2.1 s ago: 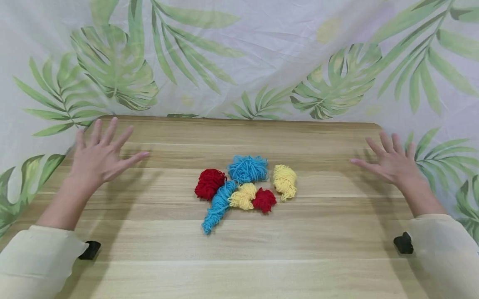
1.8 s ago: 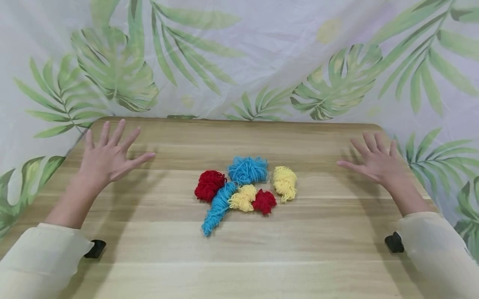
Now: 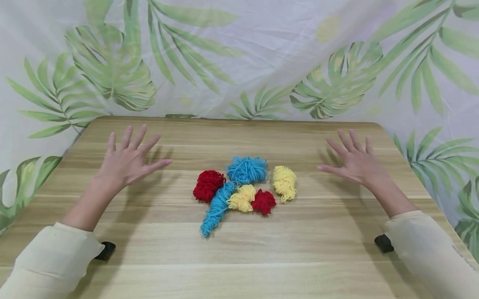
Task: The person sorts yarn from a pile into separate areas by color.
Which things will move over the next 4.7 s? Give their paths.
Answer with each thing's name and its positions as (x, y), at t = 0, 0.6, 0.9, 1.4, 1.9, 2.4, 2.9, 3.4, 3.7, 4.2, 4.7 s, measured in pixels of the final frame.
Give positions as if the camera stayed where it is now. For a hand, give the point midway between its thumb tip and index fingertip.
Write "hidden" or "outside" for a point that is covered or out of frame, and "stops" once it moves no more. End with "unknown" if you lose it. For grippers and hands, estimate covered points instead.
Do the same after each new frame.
larger yellow yarn ball: (284, 182) (284, 182) (284, 182) (284, 182) (284, 182) (284, 182) (284, 182) (284, 182) (284, 181) (286, 180) (295, 175)
right hand: (315, 152) (303, 154) (297, 155) (289, 155) (283, 156) (277, 158) (272, 169) (270, 179) (272, 180) (277, 178) (286, 172)

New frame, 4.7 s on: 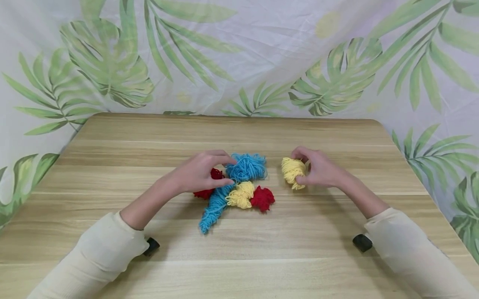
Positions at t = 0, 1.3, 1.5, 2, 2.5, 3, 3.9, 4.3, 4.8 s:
larger yellow yarn ball: (293, 172) (319, 160) (323, 158) (333, 155) (341, 153) (345, 153) (348, 157) stops
smaller yellow yarn ball: (241, 194) (241, 194) (241, 194) (241, 194) (241, 194) (243, 195) (244, 194) (245, 192) (249, 187)
left hand: (227, 174) (236, 194) (237, 194) (237, 195) (238, 196) (240, 194) (240, 193) (241, 191) (245, 185)
right hand: (285, 170) (310, 158) (314, 156) (323, 153) (331, 151) (335, 150) (337, 154) stops

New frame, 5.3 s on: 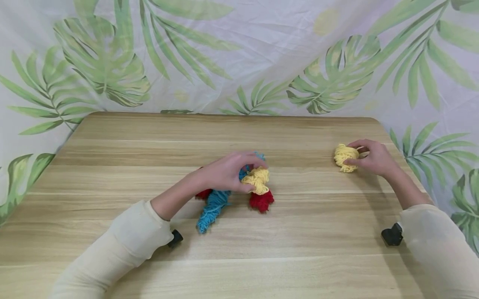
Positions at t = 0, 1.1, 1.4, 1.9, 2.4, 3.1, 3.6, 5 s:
smaller yellow yarn ball: (257, 179) (276, 170) (280, 168) (282, 166) (291, 164) (298, 162) (302, 162) (313, 160)
left hand: (253, 178) (271, 167) (274, 167) (277, 164) (285, 162) (292, 160) (296, 160) (306, 157)

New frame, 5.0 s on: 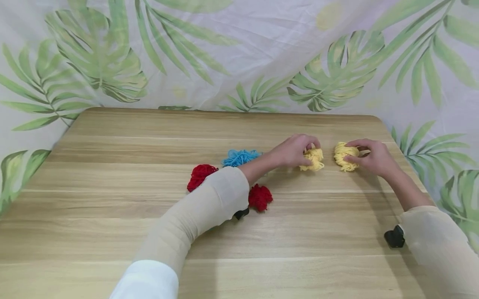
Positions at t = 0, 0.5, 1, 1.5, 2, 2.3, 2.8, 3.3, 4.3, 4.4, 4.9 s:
smaller yellow yarn ball: (313, 159) (318, 158) (320, 158) (324, 156) (327, 156) (330, 155) (330, 155) (329, 154) stops
left hand: (306, 156) (311, 155) (312, 155) (315, 153) (318, 152) (319, 152) (318, 152) (315, 150) (298, 156) (295, 156) (276, 158)

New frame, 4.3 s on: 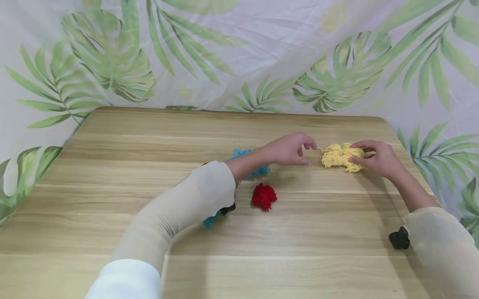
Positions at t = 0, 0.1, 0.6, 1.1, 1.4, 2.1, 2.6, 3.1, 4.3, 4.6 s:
long blue yarn bundle: (212, 219) (212, 219) (212, 219) (212, 219) (212, 219) (212, 219) (212, 219) (213, 207) (221, 192) (223, 183)
left hand: (303, 156) (300, 156) (281, 157) (260, 155) (250, 154) (241, 158) (231, 162) (223, 178) (228, 167) (226, 155)
right hand: (340, 153) (340, 154) (339, 153) (340, 154) (343, 151) (336, 145) (326, 146) (315, 148) (306, 152) (299, 153)

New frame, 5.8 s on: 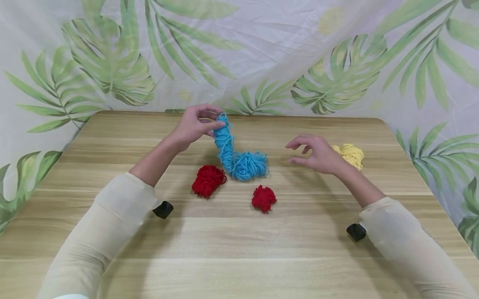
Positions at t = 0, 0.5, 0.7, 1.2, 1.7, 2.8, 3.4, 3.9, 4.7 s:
long blue yarn bundle: (224, 142) (219, 135) (218, 132) (216, 128) (221, 129) (230, 138) stops
left hand: (215, 119) (209, 115) (207, 112) (207, 108) (211, 109) (218, 121) (225, 132) (224, 132) (220, 132)
right hand: (279, 155) (272, 154) (270, 154) (258, 159) (252, 161) (249, 163) (250, 164) (253, 164) (256, 158)

